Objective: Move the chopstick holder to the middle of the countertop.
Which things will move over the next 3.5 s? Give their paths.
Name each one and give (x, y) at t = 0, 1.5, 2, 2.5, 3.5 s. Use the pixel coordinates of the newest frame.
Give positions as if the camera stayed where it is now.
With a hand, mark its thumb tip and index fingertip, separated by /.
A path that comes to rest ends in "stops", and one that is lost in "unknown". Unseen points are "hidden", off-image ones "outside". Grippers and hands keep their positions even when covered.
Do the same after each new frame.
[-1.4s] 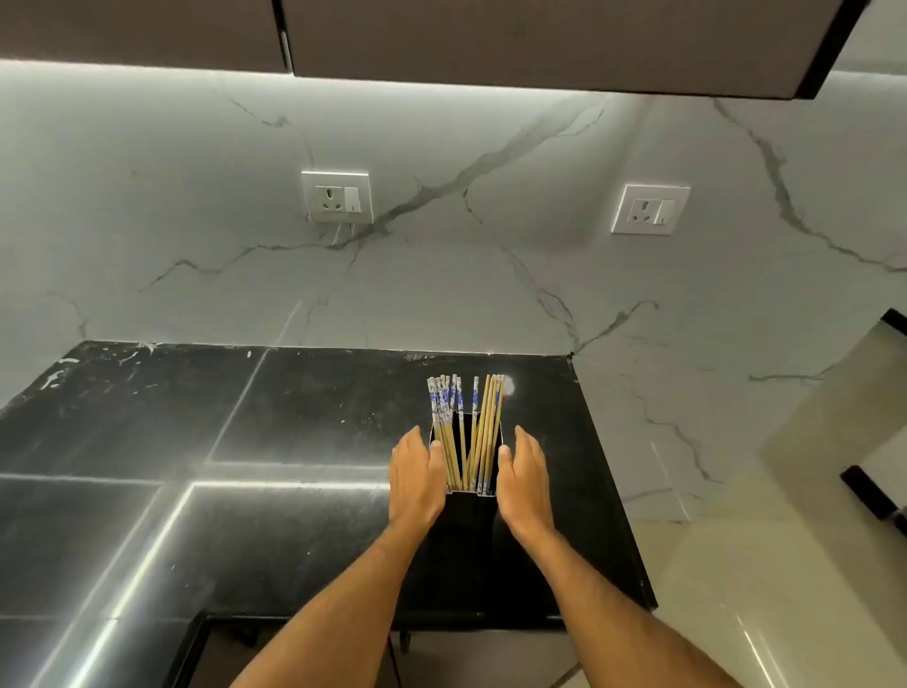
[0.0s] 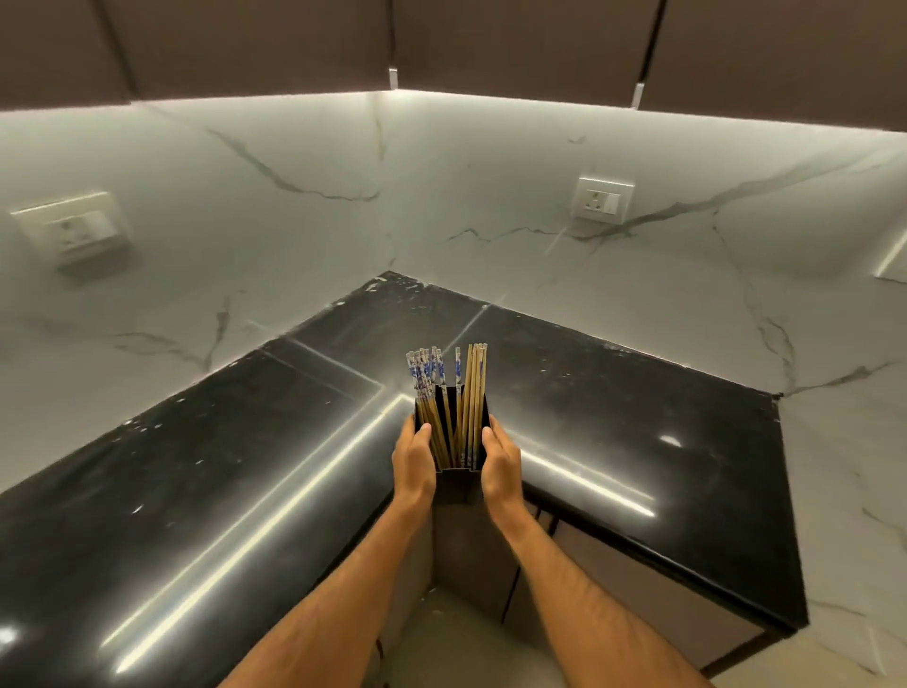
black chopstick holder: (453, 457) outside outside outside outside
right hand: (485, 430)/(465, 411) outside outside outside outside

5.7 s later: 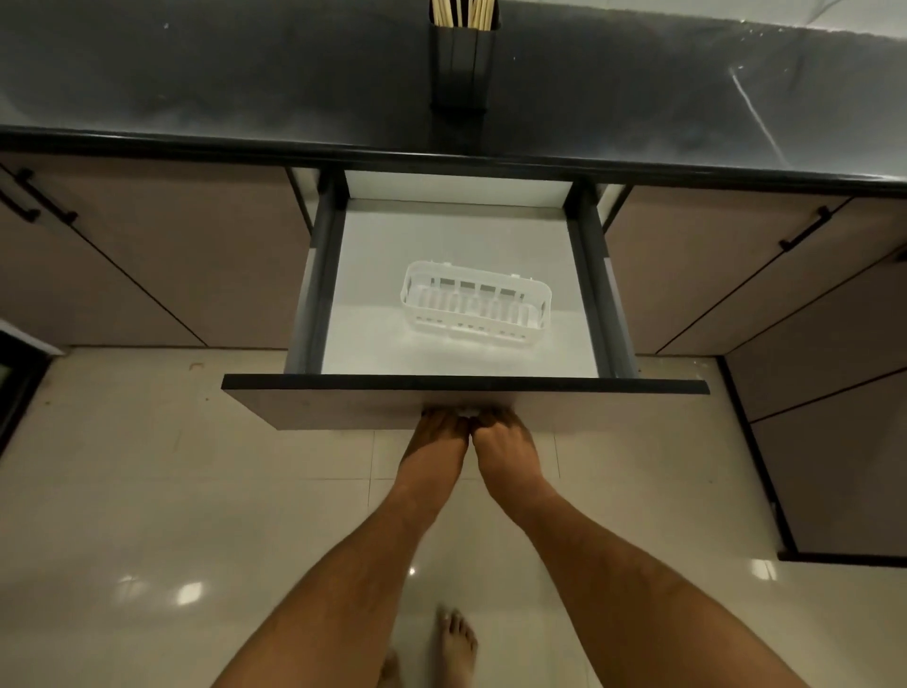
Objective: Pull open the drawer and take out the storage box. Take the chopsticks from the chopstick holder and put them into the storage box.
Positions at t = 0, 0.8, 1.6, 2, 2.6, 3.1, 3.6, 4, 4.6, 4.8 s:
brown drawer with white interior: (461, 319) (461, 325) (461, 297) stops
left hand: (476, 458)/(476, 438) (477, 409)/(479, 393) (432, 280)/(425, 278) (415, 276)/(411, 274) (411, 295)/(407, 291) (408, 257)/(398, 248) outside outside outside outside
right hand: (478, 443)/(470, 422) (514, 433)/(506, 401) (551, 296)/(549, 273) (545, 317)/(542, 299) (529, 311)/(532, 290) (535, 274)/(540, 257) (511, 24)/outside outside outside outside

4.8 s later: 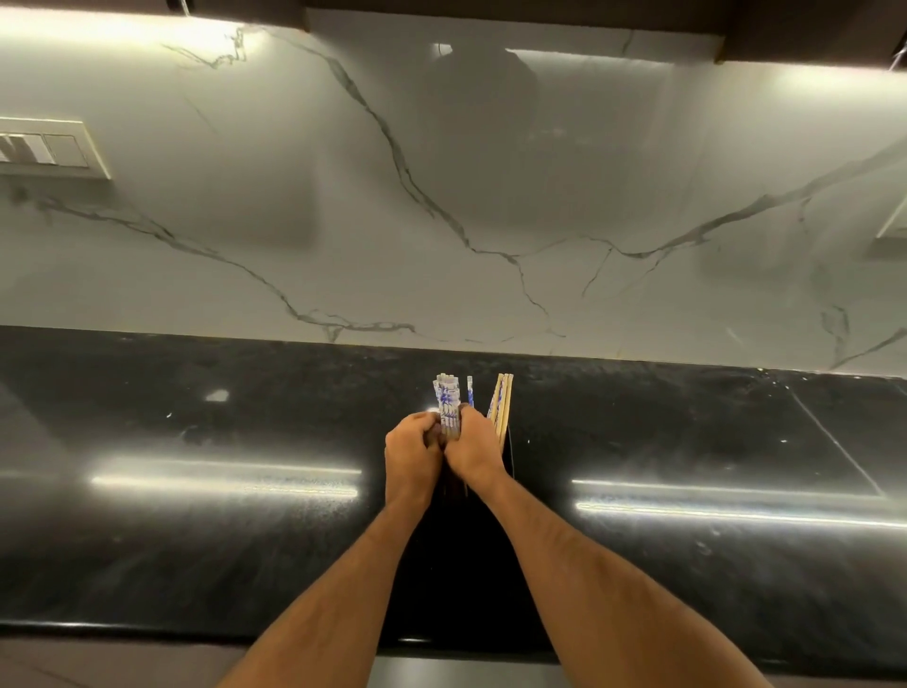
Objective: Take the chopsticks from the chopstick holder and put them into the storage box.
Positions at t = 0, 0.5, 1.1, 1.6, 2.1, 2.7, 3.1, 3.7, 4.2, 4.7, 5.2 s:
bunch of blue-patterned bamboo chopsticks: (451, 428) (459, 431) (470, 423) (491, 390) (506, 445) (510, 473) (516, 492) (534, 522) (480, 631) outside outside
left hand: (433, 433)/(447, 422) (440, 431)/(444, 418) (451, 414)/(449, 408) (481, 398)/(498, 410) (516, 467)/(526, 472) (521, 486)/(533, 489) (523, 506)/(537, 509) (532, 529)/(538, 528) (444, 634)/(458, 608) outside outside
right hand: (443, 433)/(444, 421) (456, 426)/(447, 423) (467, 411)/(463, 400) (493, 348)/(485, 342) (505, 369)/(515, 306) (505, 382)/(513, 323) (521, 396)/(524, 345) (559, 429)/(572, 374) (503, 641)/(491, 615) outside outside

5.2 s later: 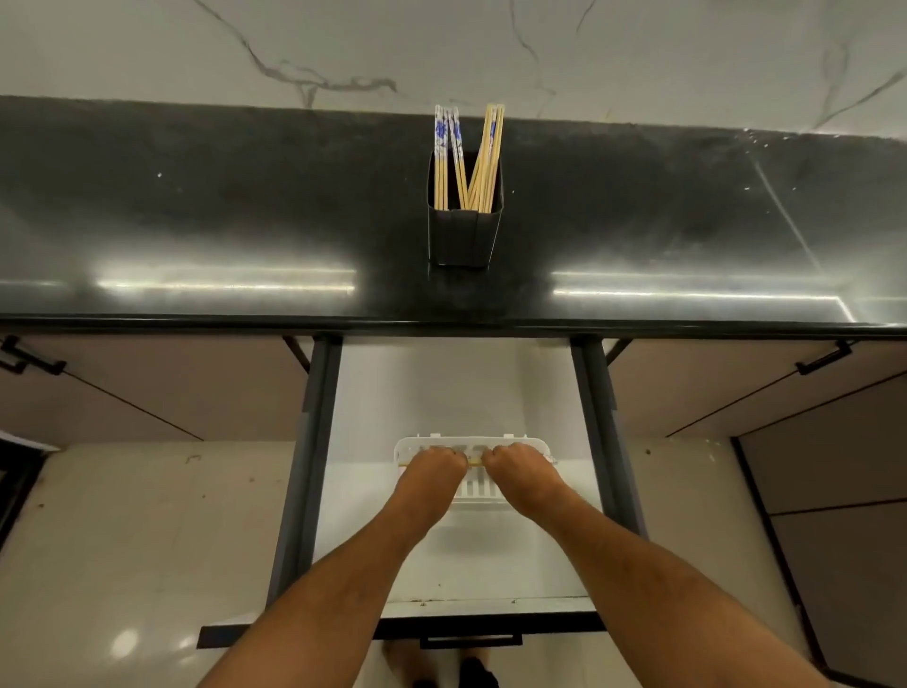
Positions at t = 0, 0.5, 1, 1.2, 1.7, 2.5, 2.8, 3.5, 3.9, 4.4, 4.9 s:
bunch of blue-patterned bamboo chopsticks: (475, 462) (472, 470) (472, 479) (471, 474) (471, 486) stops
left hand: (442, 470)/(453, 464) (445, 478)/(455, 475) (446, 479)/(451, 480) (440, 470)/(450, 471) (436, 473)/(443, 475) (398, 424)/(403, 421) (380, 451)/(393, 472) (397, 398)/(401, 406) (409, 224)/(402, 212) (430, 130)/(432, 135) (428, 133)/(444, 135)
right hand: (502, 466)/(495, 466) (504, 471)/(496, 475) (493, 477)/(489, 480) (500, 472)/(492, 471) (502, 475)/(494, 471) (556, 428)/(545, 424) (556, 448)/(546, 459) (546, 385)/(543, 409) (525, 209)/(531, 214) (458, 129)/(463, 121) (440, 136)/(461, 103)

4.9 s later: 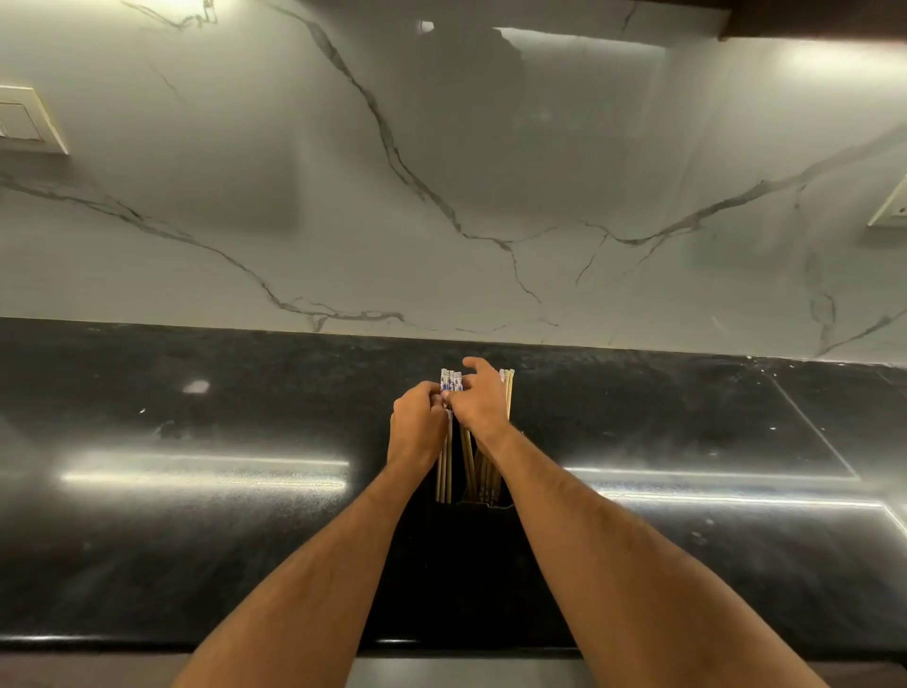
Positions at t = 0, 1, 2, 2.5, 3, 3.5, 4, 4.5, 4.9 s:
bunch of blue-patterned bamboo chopsticks: (452, 433) (451, 442) (499, 420) (506, 536) (519, 656) outside outside outside outside
left hand: (432, 398)/(449, 399) (436, 416)/(444, 402) (510, 415)/(517, 406) (521, 531)/(532, 512) (541, 675)/(556, 658) outside outside outside outside
right hand: (445, 397)/(468, 361) (437, 396)/(448, 375) (509, 331)/(517, 304) (517, 420)/(529, 373) (554, 522)/(556, 465) (585, 591)/(592, 529) outside outside outside

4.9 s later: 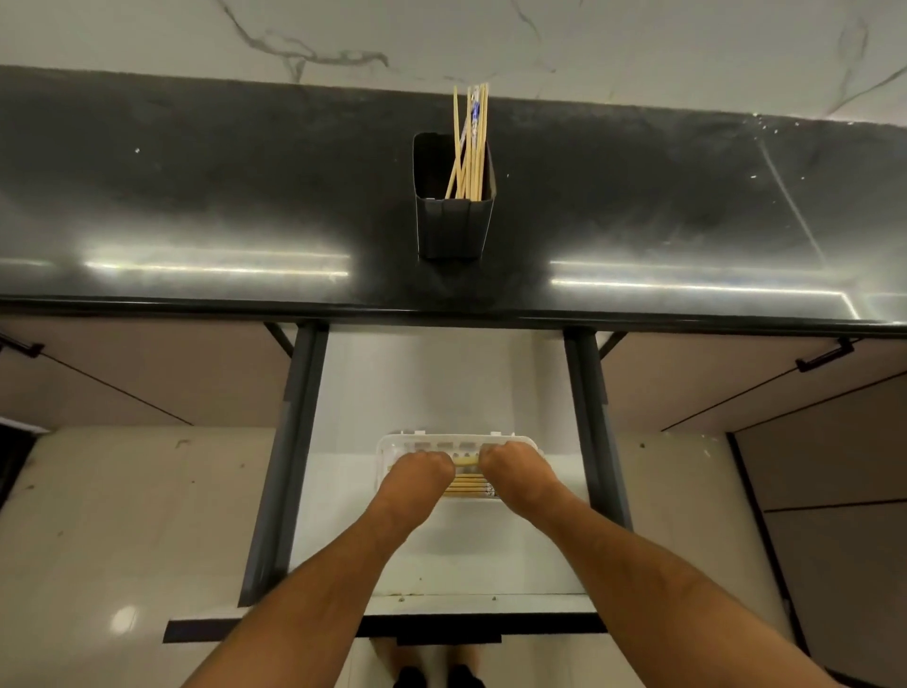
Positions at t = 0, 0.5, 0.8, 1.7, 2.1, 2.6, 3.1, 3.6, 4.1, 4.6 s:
bunch of blue-patterned bamboo chopsticks: (466, 460) (459, 460) (457, 456) (457, 460) (457, 459) (457, 462) (459, 465) (456, 475) (456, 475) hidden
left hand: (426, 479)/(436, 458) (426, 474)/(433, 455) (423, 470)/(431, 450) (428, 463)/(431, 457) (418, 467)/(426, 450) (439, 463)/(433, 435) (429, 471)/(429, 446) (438, 430)/(432, 418) (431, 256)/(413, 211) (460, 127)/(440, 95)
right hand: (491, 474)/(490, 465) (489, 469)/(484, 465) (493, 468)/(488, 464) (489, 475)/(487, 465) (486, 475)/(483, 455) (483, 478)/(482, 456) (488, 473)/(483, 457) (495, 439)/(492, 423) (489, 274)/(515, 222) (489, 148)/(508, 105)

